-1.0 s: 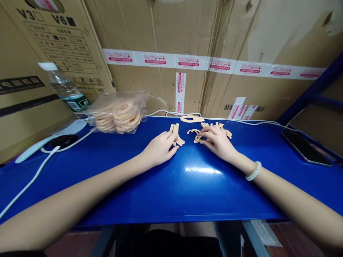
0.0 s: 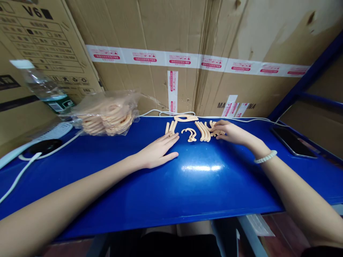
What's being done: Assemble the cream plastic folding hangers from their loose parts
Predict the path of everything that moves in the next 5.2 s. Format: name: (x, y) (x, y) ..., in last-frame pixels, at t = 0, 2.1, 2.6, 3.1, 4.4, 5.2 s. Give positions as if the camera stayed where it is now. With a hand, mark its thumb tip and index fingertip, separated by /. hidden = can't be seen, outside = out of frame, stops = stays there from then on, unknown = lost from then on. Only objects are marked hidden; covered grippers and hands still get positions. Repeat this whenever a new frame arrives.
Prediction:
cream folding hanger arm: (184, 119) (184, 119) (184, 119) (184, 119) (192, 113) (183, 146)
right hand: (216, 136)/(211, 132) (209, 128)/(205, 127) (210, 125)/(207, 125) (198, 119)/(195, 117) (197, 110)/(200, 109) (199, 143)/(195, 135)

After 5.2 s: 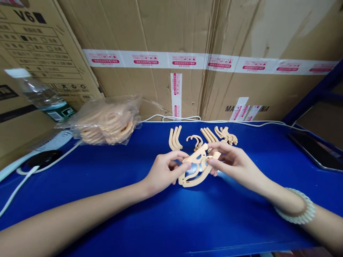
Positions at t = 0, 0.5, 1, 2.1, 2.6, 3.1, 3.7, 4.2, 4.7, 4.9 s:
cream folding hanger arm: (189, 161) (174, 146) (176, 147) (178, 190) (177, 190) (176, 191) (176, 178) (177, 173) stops
cream curved hanger arm: (202, 176) (202, 159) (201, 161) (180, 192) (179, 193) (179, 194) (186, 183) (191, 178) stops
small cream hanger extension clip: (212, 156) (220, 150) (231, 131) (222, 163) (220, 162) (222, 173) (236, 121) (234, 134) hidden hidden
small cream hanger extension clip: (199, 158) (180, 140) (184, 141) hidden hidden hidden (177, 169) (179, 164) stops
cream hanger hook: (194, 172) (186, 150) (184, 154) hidden hidden hidden (182, 183) (186, 180) stops
left hand: (191, 163)/(189, 160) (179, 148)/(175, 150) (178, 148)/(177, 152) (198, 170)/(198, 177) (198, 168)/(188, 180) (196, 169)/(187, 180) (193, 152)/(194, 159) (189, 150)/(193, 153) stops
right hand: (208, 161)/(203, 149) (211, 153)/(213, 153) (216, 146)/(219, 146) (205, 169)/(202, 171) (204, 170)/(201, 171) (210, 171)/(200, 176) (236, 129)/(232, 125) (235, 134)/(231, 132) (225, 146)/(219, 141) (226, 143)/(221, 142)

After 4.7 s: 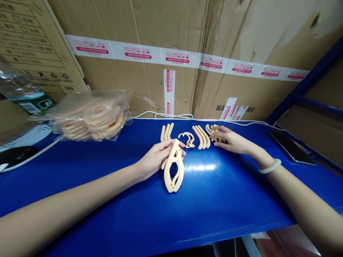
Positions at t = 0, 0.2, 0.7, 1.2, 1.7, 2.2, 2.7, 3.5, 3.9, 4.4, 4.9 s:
cream folding hanger arm: (168, 166) (168, 167) (168, 164) (173, 161) (175, 156) (171, 153) (172, 155) (169, 150) (172, 147) (175, 150) (175, 149)
cream curved hanger arm: (181, 171) (181, 171) (180, 168) (181, 159) (206, 151) (219, 142) (208, 137) stops
small cream hanger extension clip: (170, 158) (170, 159) (170, 157) (177, 149) (177, 143) (172, 139) (174, 141) (170, 138) (177, 135) (184, 140) (186, 142)
cream hanger hook: (177, 173) (177, 173) (176, 170) (181, 162) (185, 154) (181, 151) (183, 153) (180, 148) (182, 149) (188, 153) (191, 169)
left hand: (180, 145)/(183, 147) (180, 145)/(183, 147) (179, 143)/(182, 145) (177, 140)/(183, 141) (182, 149)/(182, 153) (178, 144)/(180, 150) (179, 146)/(180, 150) (178, 148)/(177, 139) (177, 147)/(177, 138) (179, 151)/(181, 143) (177, 151)/(180, 143)
right hand: (215, 142)/(209, 138) (216, 140)/(211, 139) (218, 136)/(213, 133) (188, 178)/(182, 178) (194, 164)/(195, 169) (205, 153)/(200, 158) (214, 141)/(210, 146) (216, 141)/(210, 143) (202, 157)/(188, 149) (193, 168)/(183, 161) (196, 168)/(186, 156)

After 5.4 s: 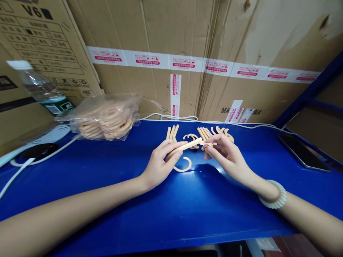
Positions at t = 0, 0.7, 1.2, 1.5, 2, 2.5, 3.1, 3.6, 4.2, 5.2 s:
cream folding hanger arm: (181, 148) (187, 165) (185, 165) (173, 155) (176, 164) (177, 161) (178, 160) (179, 152) (165, 152) (164, 134)
small cream hanger extension clip: (208, 144) (211, 178) (201, 168) (214, 142) (223, 133) hidden hidden hidden hidden hidden
cream hanger hook: (187, 167) (182, 181) (178, 191) (179, 170) (188, 165) (190, 156) (200, 152) (207, 154) (207, 154) (203, 142)
left hand: (181, 150)/(187, 143) (183, 164)/(184, 164) (186, 165)/(184, 170) (181, 148)/(185, 149) (183, 152)/(179, 146) (184, 152)/(177, 145) (180, 148)/(168, 134) (192, 172)/(194, 170) (193, 174)/(186, 175) (169, 149)/(167, 146)
right hand: (208, 149)/(205, 143) (195, 165)/(194, 173) (194, 172)/(202, 183) (212, 144)/(209, 147) (231, 135)/(221, 135) (192, 188)/(186, 173) (193, 176)/(192, 172) (193, 177)/(196, 172) (192, 182)/(192, 174) (204, 145)/(201, 142)

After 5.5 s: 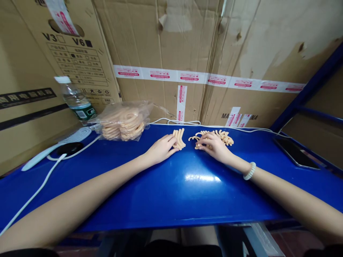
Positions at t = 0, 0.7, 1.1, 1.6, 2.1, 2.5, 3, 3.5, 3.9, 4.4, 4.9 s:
cream hanger hook: (199, 141) (194, 130) stops
left hand: (180, 148)/(177, 147) (187, 165)/(188, 145) (186, 162)/(187, 144) (186, 161)/(186, 143) unknown
right hand: (198, 147)/(196, 145) (223, 144)/(218, 137) (228, 140)/(221, 135) (206, 152)/(204, 138) (191, 143)/(188, 133) (191, 135)/(190, 125) (199, 153)/(195, 153) (200, 154)/(194, 152) (201, 154)/(194, 152) (200, 154)/(194, 152) (204, 147)/(200, 150)

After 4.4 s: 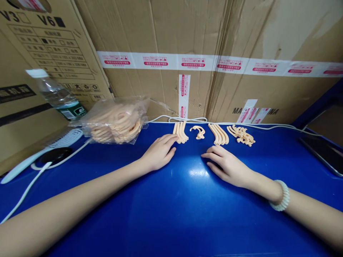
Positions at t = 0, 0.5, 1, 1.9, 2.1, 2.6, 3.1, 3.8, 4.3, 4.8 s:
cream folding hanger arm: (175, 130) (175, 130) (175, 130) (175, 130) (175, 130) (174, 140) (196, 145) (183, 155) (181, 161) (183, 165)
cream hanger hook: (200, 130) (200, 130) (200, 130) (201, 132) (202, 132) (210, 128) (208, 146) (215, 141) (214, 147) (210, 149)
left hand: (175, 147)/(180, 139) (174, 147)/(180, 139) (174, 147)/(179, 138) (174, 148)/(180, 139) (174, 148)/(181, 140) (179, 149)/(180, 150) (196, 160)/(200, 165) (196, 163)/(189, 160) (196, 165)/(186, 166) (197, 168)/(188, 172)
right hand: (209, 162)/(200, 159) (214, 154)/(208, 157) (210, 160)/(213, 163) (202, 138)/(200, 133) (200, 137)/(198, 135) (205, 127)/(204, 127) (209, 150)/(207, 145) (207, 156)/(214, 148) (206, 159)/(205, 160) (204, 162)/(206, 161)

